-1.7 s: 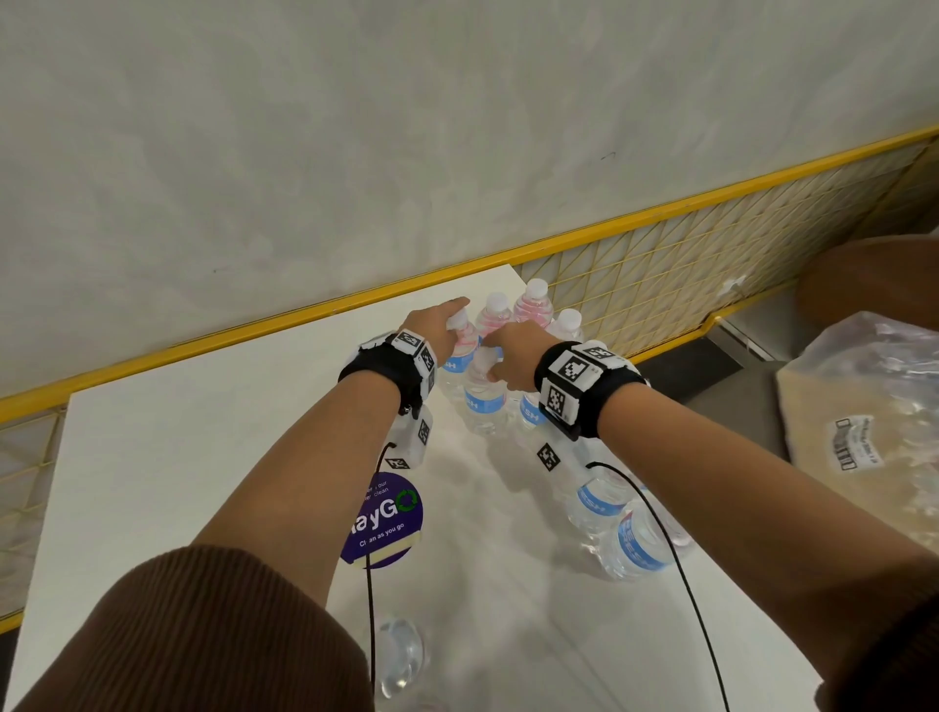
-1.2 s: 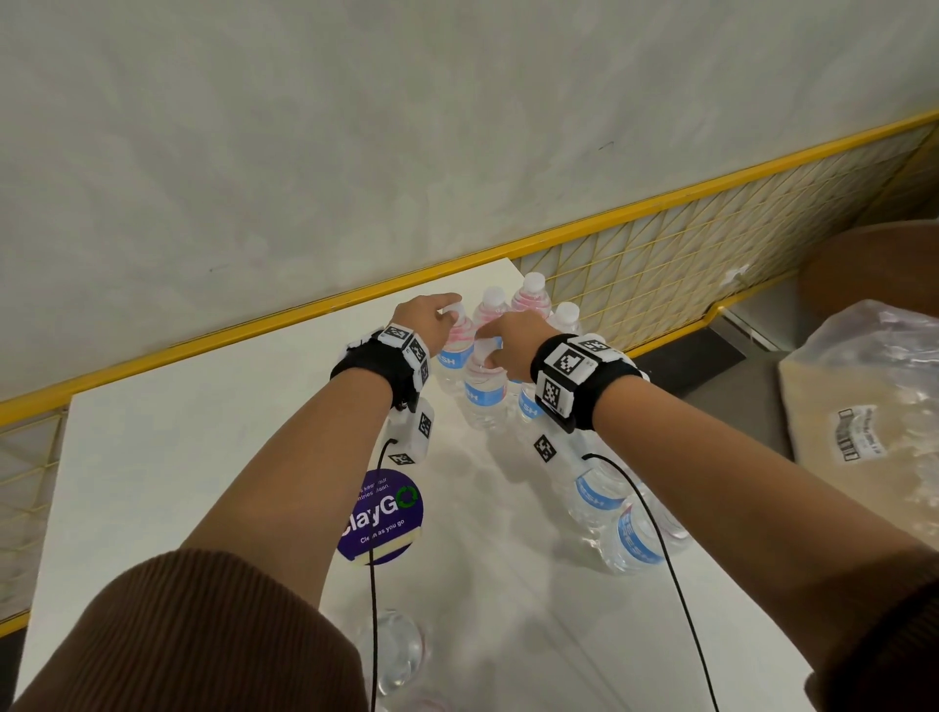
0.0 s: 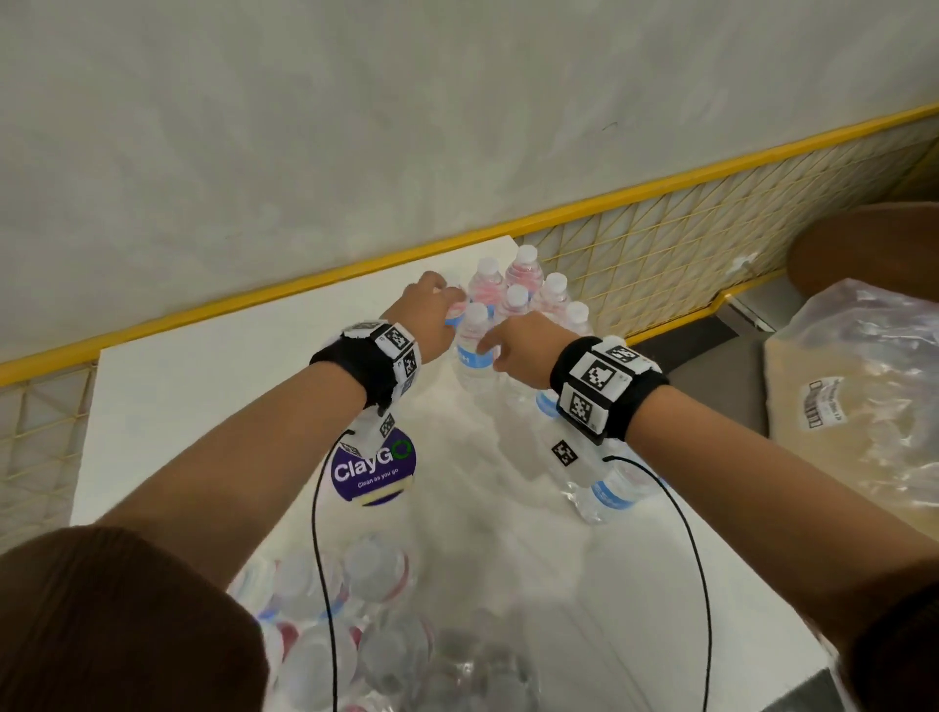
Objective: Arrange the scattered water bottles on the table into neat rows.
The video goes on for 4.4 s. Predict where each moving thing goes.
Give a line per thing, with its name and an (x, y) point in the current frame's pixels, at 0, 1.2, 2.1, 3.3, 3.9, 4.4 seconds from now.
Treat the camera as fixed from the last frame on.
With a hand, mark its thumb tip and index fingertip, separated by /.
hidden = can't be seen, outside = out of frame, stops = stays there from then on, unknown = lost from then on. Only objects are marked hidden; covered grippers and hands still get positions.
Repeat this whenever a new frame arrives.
small clear water bottle: hidden (412, 561) (478, 401) (487, 385) stops
small clear water bottle: hidden (524, 670) (523, 427) stops
left hand: (448, 326)/(460, 297) (404, 560)/(424, 514) (481, 366)/(477, 350) (505, 352)/(492, 336) (511, 348)/(492, 332) (504, 362)/(502, 336)
right hand: (497, 359)/(476, 346) (512, 651)/(494, 616) (522, 392)/(508, 380) (527, 395)/(516, 374) (523, 394)/(518, 367) (532, 391)/(514, 368)

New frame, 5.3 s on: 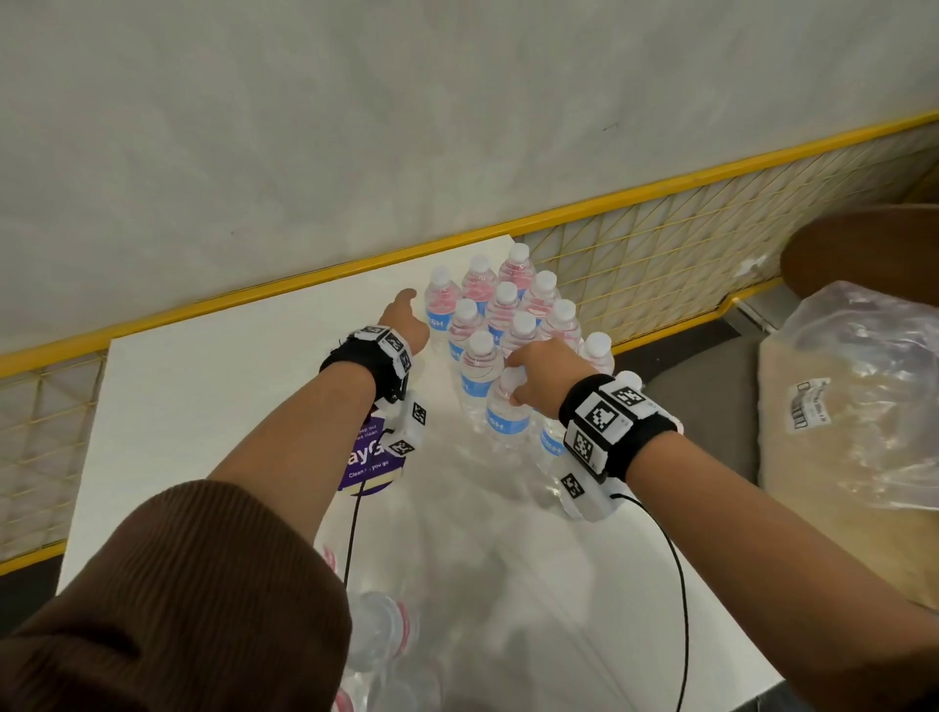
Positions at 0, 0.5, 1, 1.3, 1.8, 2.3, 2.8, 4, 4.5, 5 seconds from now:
small clear water bottle: (379, 628) (379, 628) (379, 628) (379, 628) (357, 623) (431, 561) (511, 485) (530, 483) (530, 475) (528, 472)
small clear water bottle: (406, 687) (406, 687) (406, 687) (406, 687) (403, 682) (505, 559) (550, 505) (562, 515) (562, 513) (561, 508)
left hand: (416, 328)/(413, 293) (436, 338)/(431, 281) (422, 324)/(412, 295) (453, 449)/(461, 453) (394, 626)/(415, 588) (446, 550)/(453, 511) (520, 472)/(531, 439) (558, 463)/(542, 435) (537, 456)/(547, 425) (542, 460)/(543, 423)
right hand: (514, 393)/(510, 370) (515, 384)/(516, 382) (517, 398)/(502, 356) (458, 522)/(446, 504) outside/(371, 695) (513, 567)/(489, 550) (566, 505)/(554, 477) (576, 506)/(556, 473) (584, 504)/(558, 480) (569, 509)/(559, 462)

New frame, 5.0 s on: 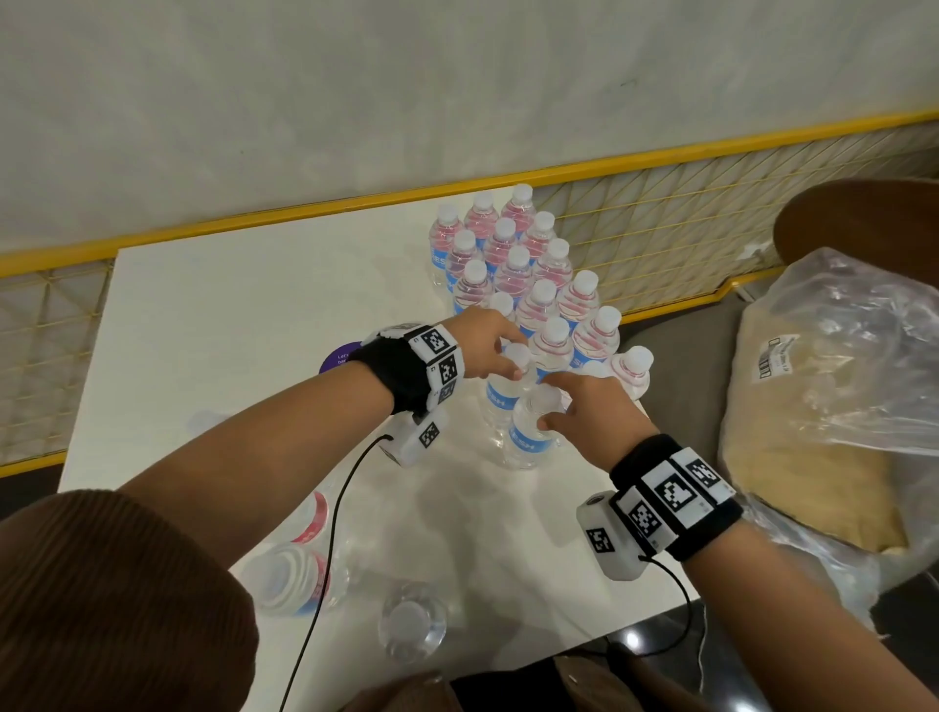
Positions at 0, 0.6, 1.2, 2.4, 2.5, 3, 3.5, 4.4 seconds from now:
small clear water bottle: hidden hidden hidden hidden hidden hidden (289, 456) (394, 322)
small clear water bottle: (412, 622) (412, 622) (412, 622) (412, 622) (412, 622) (412, 622) (419, 595) (447, 357)
left hand: (521, 376)/(526, 347) (514, 370)/(518, 344) (515, 365)/(524, 327) (512, 361)/(519, 333) (507, 365)/(514, 326) (388, 457)/(395, 424) (297, 436)/(301, 411) (405, 304)/(411, 282)
right hand: (540, 418)/(536, 379) (541, 412)/(532, 376) (537, 408)/(529, 373) (537, 399)/(530, 368) (540, 400)/(531, 363) (409, 604)/(381, 572) (409, 595)/(383, 566) (445, 332)/(428, 313)

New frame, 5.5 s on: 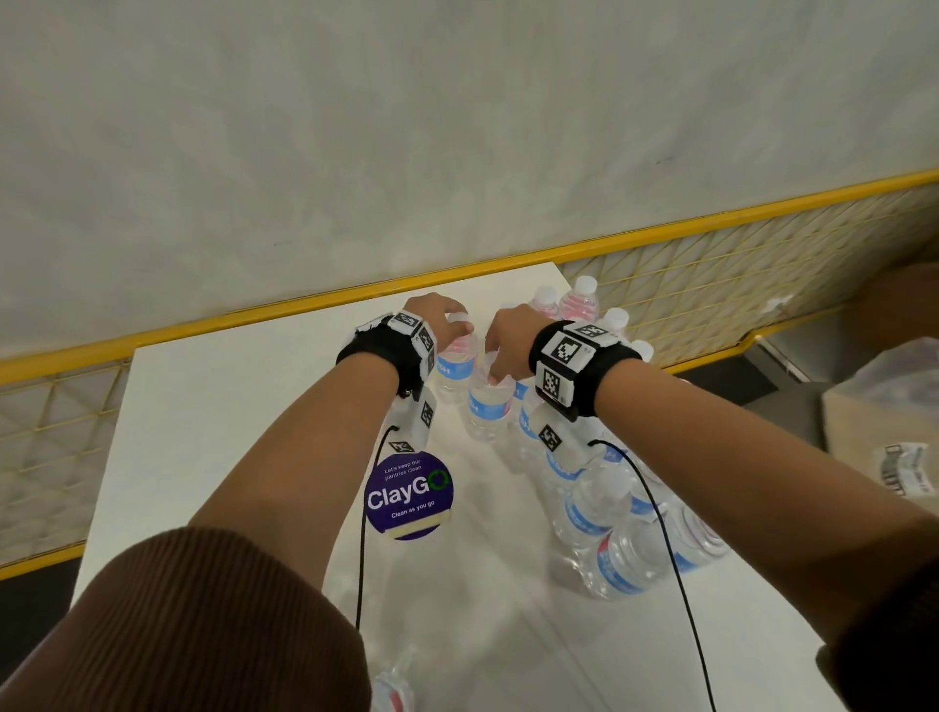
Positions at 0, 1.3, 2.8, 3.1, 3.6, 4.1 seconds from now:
small clear water bottle: hidden hidden (298, 638) (374, 598) (490, 489) (497, 452)
small clear water bottle: hidden hidden outside (470, 665) (538, 508) (536, 485)
left hand: (471, 321)/(461, 308) (479, 319)/(469, 319) (294, 608)/(313, 585) (375, 564)/(382, 555) (500, 451)/(492, 431) (510, 415)/(503, 393)
right hand: (487, 377)/(494, 348) (491, 365)/(490, 347) outside/(374, 703) (466, 658)/(451, 617) (546, 490)/(546, 458) (546, 462)/(536, 434)

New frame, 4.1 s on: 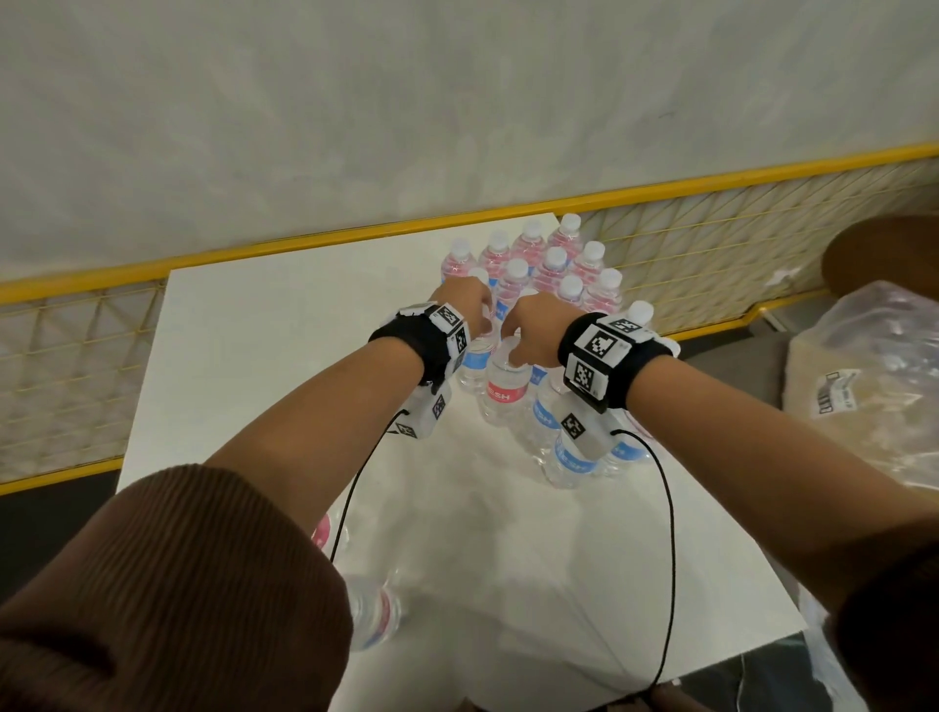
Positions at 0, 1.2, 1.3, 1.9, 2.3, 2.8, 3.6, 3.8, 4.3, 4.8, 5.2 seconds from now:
small clear water bottle: (506, 380) (507, 387) (507, 388) (508, 383) (510, 383) (511, 371) stops
small clear water bottle: (318, 533) (318, 533) (318, 533) (318, 533) (318, 533) (318, 533) (318, 533) (318, 533) (318, 533) (318, 533) (334, 508)
small clear water bottle: (371, 612) (371, 612) (371, 612) (371, 612) (371, 612) (371, 612) (371, 612) (371, 612) (371, 612) (371, 612) (338, 576)
left hand: (489, 323)/(485, 307) (486, 303)/(479, 307) (486, 304)/(481, 308) (485, 304)/(478, 309) (484, 306)/(480, 310) (486, 303)/(481, 309) (486, 306)/(484, 315) (486, 306)/(481, 317) (442, 369)/(434, 374) (320, 495)/(328, 477) (328, 532)/(360, 495)
right hand: (514, 356)/(509, 338) (506, 363)/(507, 337) (509, 351)/(512, 332) (501, 413)/(493, 418) (516, 393)/(476, 393) (496, 379)/(477, 390) (526, 354)/(517, 346) (524, 339)/(502, 341) (491, 383)/(488, 375) (367, 567)/(366, 669) (353, 553)/(345, 603)

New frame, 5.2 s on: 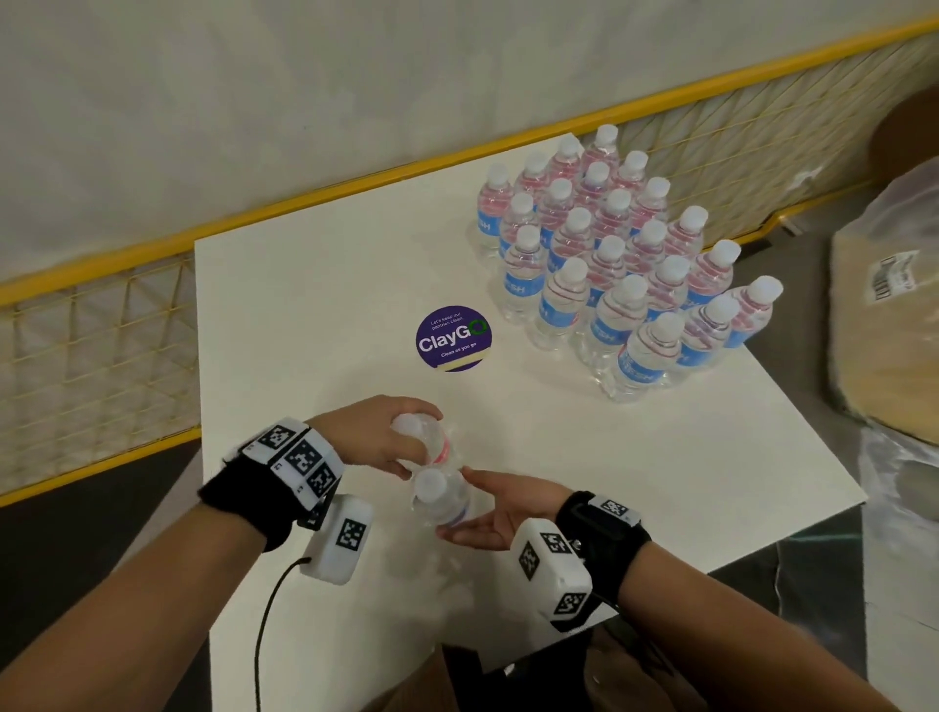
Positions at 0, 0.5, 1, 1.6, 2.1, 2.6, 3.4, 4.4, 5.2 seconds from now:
small clear water bottle: (423, 439) (526, 376) (565, 352) (568, 343) stops
small clear water bottle: (440, 496) (548, 430) (613, 380) (618, 380) (611, 383) (612, 388) (604, 384) stops
left hand: (425, 458)/(444, 424) (550, 389)/(548, 360) (601, 353)/(586, 326) (583, 349)/(564, 314) (594, 327)/(586, 298) (591, 328)/(580, 300) (596, 335)/(593, 301) (547, 329)/(521, 278) (559, 325)/(591, 363)
right hand: (450, 475)/(443, 522) (567, 417)/(542, 449) (628, 384)/(603, 410) (647, 364)/(654, 359) (616, 367)/(610, 338) (636, 371)/(606, 342) (611, 368)/(613, 344) (774, 318)/(736, 334) (767, 334)/(729, 356)

